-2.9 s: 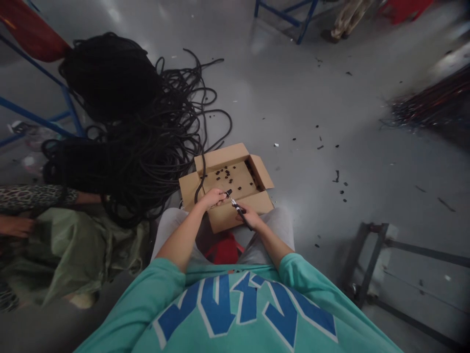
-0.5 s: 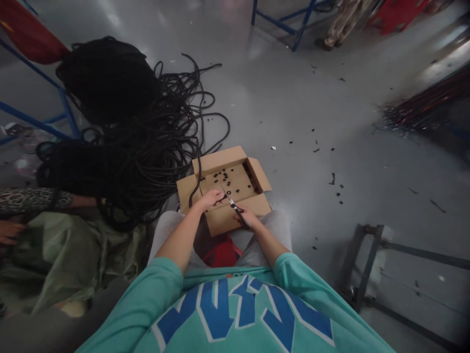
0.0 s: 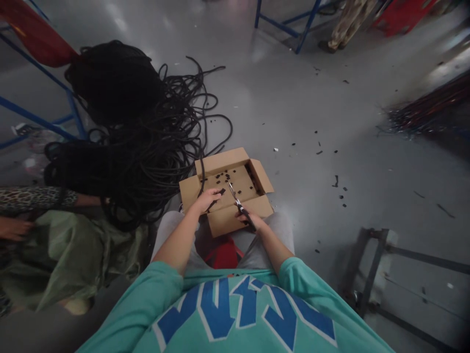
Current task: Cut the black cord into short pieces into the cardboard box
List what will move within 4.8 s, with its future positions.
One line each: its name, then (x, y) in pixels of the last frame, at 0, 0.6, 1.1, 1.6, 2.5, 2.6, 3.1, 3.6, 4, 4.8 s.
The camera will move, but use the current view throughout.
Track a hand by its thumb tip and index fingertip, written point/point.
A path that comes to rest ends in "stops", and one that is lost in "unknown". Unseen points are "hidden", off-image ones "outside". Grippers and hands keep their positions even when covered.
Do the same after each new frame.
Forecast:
left hand: (223, 195)/(225, 193) (228, 196)/(227, 200) (229, 197)/(228, 203) (227, 200)/(227, 199) (225, 200)/(227, 201) (225, 200)/(226, 201) (221, 195)/(224, 190) (225, 196)/(225, 195) (228, 198)/(227, 199) (227, 197)/(225, 200)

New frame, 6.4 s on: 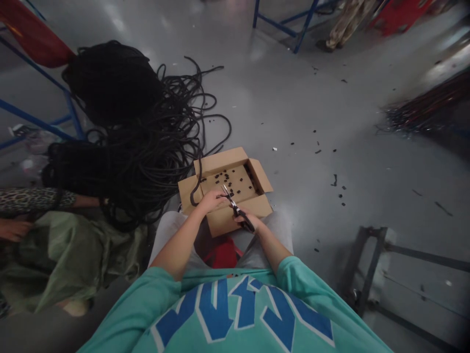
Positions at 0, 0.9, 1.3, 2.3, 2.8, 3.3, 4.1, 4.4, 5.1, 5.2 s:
left hand: (226, 199)/(228, 197) (223, 194)/(224, 191) (223, 195)/(222, 192) (227, 200)/(226, 197) (223, 197)/(226, 195) (226, 197)/(224, 201) (222, 191)/(221, 197) (224, 190)/(224, 197) (225, 193)/(226, 191) (228, 195)/(229, 194)

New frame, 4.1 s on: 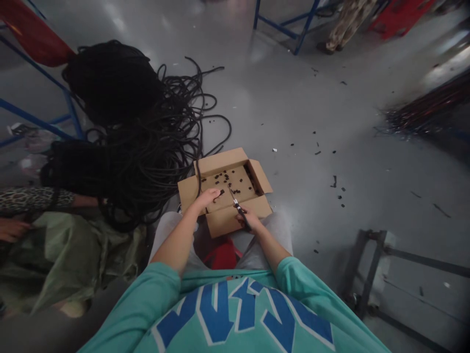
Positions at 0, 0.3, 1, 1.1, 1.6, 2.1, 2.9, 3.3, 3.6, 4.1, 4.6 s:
left hand: (223, 191)/(221, 197) (225, 190)/(224, 197) (226, 193)/(227, 192) (228, 196)/(229, 195) (229, 197)/(230, 196) (228, 196)/(227, 199) (226, 198)/(227, 197) (228, 199)/(225, 204) (227, 196)/(223, 202) (223, 194)/(225, 191) (226, 192)/(229, 190)

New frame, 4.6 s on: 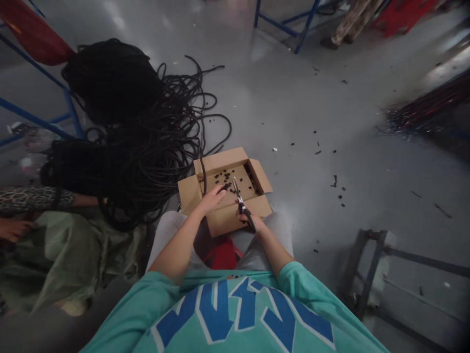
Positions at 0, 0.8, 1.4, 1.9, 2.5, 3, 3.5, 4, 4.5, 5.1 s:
black cord: (205, 178) (202, 179) (205, 179) (205, 179) (203, 178) (195, 179) stops
left hand: (226, 192)/(228, 189) (229, 198)/(230, 198) (230, 199)/(230, 198) (230, 200)/(229, 201) (227, 198)/(228, 199) (226, 197)/(227, 196) (227, 194)/(224, 201) (228, 191)/(225, 199) stops

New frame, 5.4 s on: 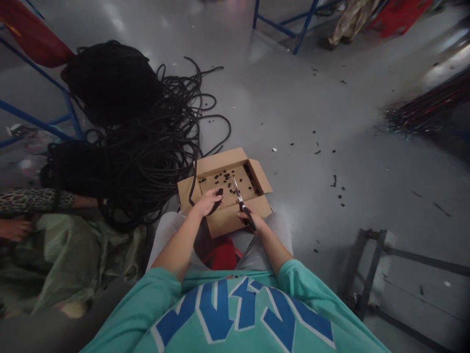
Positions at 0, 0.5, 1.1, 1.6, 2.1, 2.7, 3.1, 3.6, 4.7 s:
left hand: (223, 198)/(224, 193) (224, 195)/(222, 196) (227, 199)/(225, 204) (228, 200)/(226, 200) (225, 200)/(227, 198) (226, 201)/(225, 205) (226, 201)/(228, 195) (223, 190)/(224, 190) (229, 197)/(228, 201)
right hand: (238, 214)/(236, 201) (234, 223)/(232, 206) (235, 224)/(231, 206) (234, 222)/(231, 207) (236, 222)/(230, 209) (235, 222)/(231, 206) (236, 217)/(234, 203) (238, 220)/(235, 203) (237, 222)/(234, 203)

